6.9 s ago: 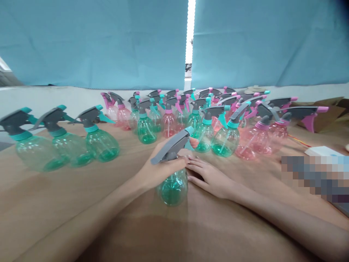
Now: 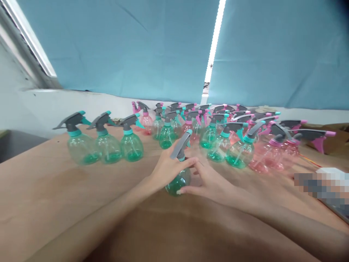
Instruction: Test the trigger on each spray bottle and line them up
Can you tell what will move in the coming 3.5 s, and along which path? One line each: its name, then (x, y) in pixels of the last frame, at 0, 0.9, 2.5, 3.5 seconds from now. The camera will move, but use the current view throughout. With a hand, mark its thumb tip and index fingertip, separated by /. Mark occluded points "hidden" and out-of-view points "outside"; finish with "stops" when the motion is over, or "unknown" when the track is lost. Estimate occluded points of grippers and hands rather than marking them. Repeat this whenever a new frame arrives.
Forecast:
green spray bottle with grey head: (178, 172) (150, 144) (156, 139) (156, 139)
green spray bottle with grey head: (220, 145) (220, 145) (212, 144) (188, 177)
left hand: (195, 158)/(190, 138) (139, 185)/(141, 186) (201, 165)/(199, 167) (201, 160)/(206, 153)
right hand: (180, 191)/(179, 161) (147, 151)/(158, 137) (211, 145)/(219, 134) (206, 202)/(197, 175)

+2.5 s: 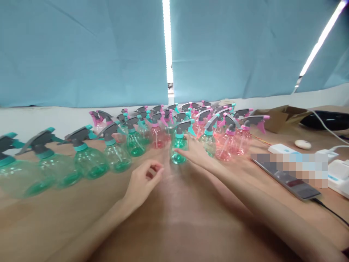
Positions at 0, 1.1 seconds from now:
green spray bottle with grey head: (179, 146) (146, 189)
left hand: (161, 172)/(161, 174) (151, 169)/(158, 160)
right hand: (176, 147)/(183, 135) (170, 208)/(165, 181)

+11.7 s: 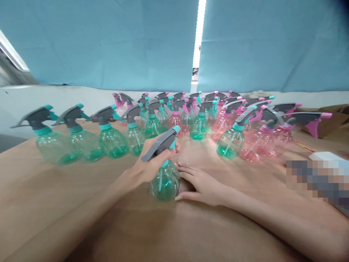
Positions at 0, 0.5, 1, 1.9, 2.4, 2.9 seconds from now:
green spray bottle with grey head: (165, 175) (167, 174) (181, 163) (191, 140) stops
green spray bottle with grey head: (232, 139) (232, 139) (232, 139) (232, 139) (232, 137) (206, 190)
left hand: (174, 150)/(176, 152) (178, 145)/(175, 148) (180, 158)/(174, 137) (169, 170)/(171, 162) (178, 181)/(183, 175) (213, 179)/(202, 150)
right hand: (178, 203)/(173, 171) (173, 210)/(174, 160) (172, 182)/(180, 143) (241, 141)/(247, 134) (226, 136)/(240, 129) (191, 207)/(199, 172)

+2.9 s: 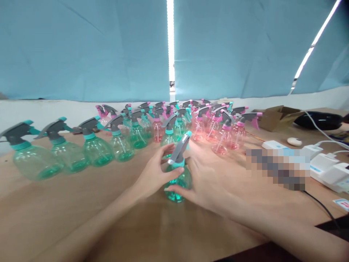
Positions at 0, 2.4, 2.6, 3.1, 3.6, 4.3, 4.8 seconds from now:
green spray bottle with grey head: (178, 177) (143, 170) stops
left hand: (182, 167)/(175, 147) (149, 152)/(156, 147) (150, 151)/(157, 146) (150, 152)/(155, 147) (150, 153)/(156, 146) (150, 152)/(158, 141) (151, 152)/(158, 141)
right hand: (166, 190)/(174, 165) (171, 188)/(167, 170) stops

